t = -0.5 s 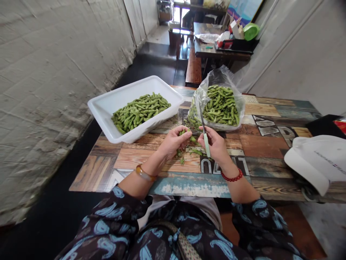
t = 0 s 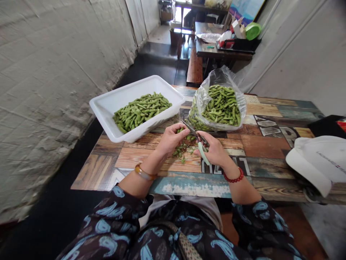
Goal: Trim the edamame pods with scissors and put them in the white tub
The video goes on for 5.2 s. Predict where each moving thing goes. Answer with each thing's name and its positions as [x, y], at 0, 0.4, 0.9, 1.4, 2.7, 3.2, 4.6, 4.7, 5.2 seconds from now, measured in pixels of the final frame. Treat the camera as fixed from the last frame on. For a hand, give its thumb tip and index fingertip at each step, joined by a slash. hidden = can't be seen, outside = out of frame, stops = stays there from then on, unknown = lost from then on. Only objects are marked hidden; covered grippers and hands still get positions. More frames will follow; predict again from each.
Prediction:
handful of green edamame pods: [182, 132] [182, 133] [180, 131] [178, 128] [174, 135] [180, 134] [178, 131] stops
left hand: [192, 130]/[188, 132] [193, 132]/[190, 134] [190, 130]/[186, 132] [185, 125]/[183, 126] [178, 125]/[183, 125] [191, 129]/[190, 132] [189, 130]/[184, 129] stops
right hand: [194, 150]/[195, 134] [194, 151]/[195, 134] [195, 147]/[195, 135] [194, 147]/[197, 133] [197, 142]/[199, 130] [195, 147]/[196, 133] stops

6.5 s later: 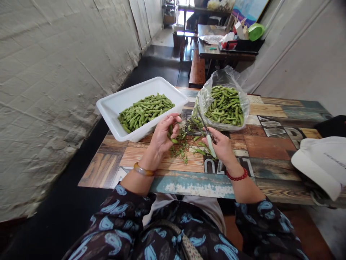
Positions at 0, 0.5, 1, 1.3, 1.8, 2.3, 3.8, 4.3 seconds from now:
scissors with mint green handles: [207, 131] [207, 131] [208, 131] [208, 132] [185, 136] [208, 119] [197, 133] [203, 136]
handful of green edamame pods: [172, 133] [163, 132] [154, 131] [148, 130] [171, 137] [193, 124] [177, 127] [175, 124]
left hand: [177, 118]/[178, 116] [186, 139]/[185, 140] unknown
right hand: [202, 140]/[204, 128] [202, 139]/[206, 127] [203, 139]/[206, 128] [200, 141]/[203, 128] [176, 149]/[181, 131] [198, 126]/[199, 120] [195, 142]/[194, 129] [196, 138]/[196, 127]

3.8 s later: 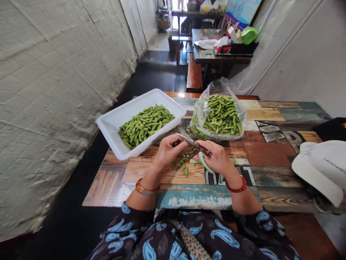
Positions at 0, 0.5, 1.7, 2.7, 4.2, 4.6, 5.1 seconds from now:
handful of green edamame pods: [177, 143] [174, 140] [175, 136] [176, 136] [173, 137] stops
left hand: [188, 143]/[188, 145] [183, 138]/[183, 139] [180, 137]/[178, 135] [180, 136]/[178, 134] [183, 139]/[180, 138] stops

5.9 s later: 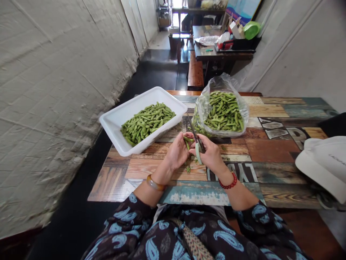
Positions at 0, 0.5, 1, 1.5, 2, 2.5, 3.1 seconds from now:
scissors with mint green handles: [196, 140] [202, 136] [202, 137] [194, 141] [196, 141] [199, 138] [194, 140]
handful of green edamame pods: [187, 143] [185, 144] [185, 141] [176, 137] [177, 137] [176, 134] [177, 134]
left hand: [185, 132]/[192, 135] [190, 136]/[191, 139] [195, 139]/[191, 140] [186, 135]/[186, 133] [189, 137]/[190, 137] [181, 131]/[177, 131] [182, 133]/[180, 132]

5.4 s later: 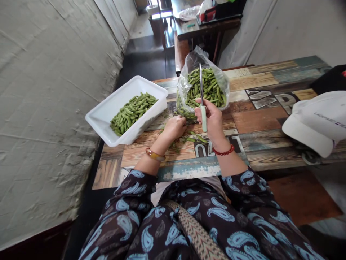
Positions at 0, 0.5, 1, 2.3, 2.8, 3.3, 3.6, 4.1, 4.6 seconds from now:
scissors with mint green handles: [202, 101] hidden hidden [193, 124] [184, 126] [184, 126] [184, 126] [191, 121] [190, 122]
left hand: [184, 128]/[184, 128] [191, 135]/[193, 134] [175, 118]/[175, 117] [168, 119]/[168, 121] [170, 121]/[170, 121] [170, 121]/[170, 122] [170, 121]/[169, 123] [170, 119]/[168, 122] [145, 115]/[147, 108]

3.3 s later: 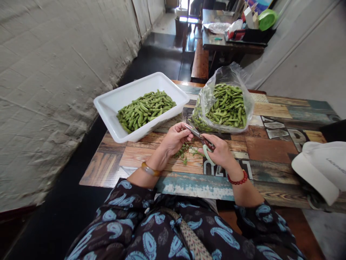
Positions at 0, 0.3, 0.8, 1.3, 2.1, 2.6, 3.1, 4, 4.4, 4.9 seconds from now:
scissors with mint green handles: [201, 137] [201, 137] [209, 134] [208, 135] [201, 138] [200, 140] [200, 141] [201, 139] [201, 139] [216, 133]
left hand: [193, 131]/[189, 130] [193, 131]/[188, 131] [192, 128]/[188, 130] [167, 117]/[170, 110] [191, 134]/[188, 133] [192, 137]/[189, 138] [193, 136]/[188, 138] [192, 135]/[189, 136] stops
right hand: [199, 150]/[200, 136] [199, 149]/[200, 137] [204, 142]/[206, 130] [203, 143]/[205, 131] [198, 150]/[199, 136] [199, 152]/[197, 139] [198, 152]/[197, 140] [200, 150]/[199, 137] [198, 151]/[199, 138] [209, 141]/[210, 129]

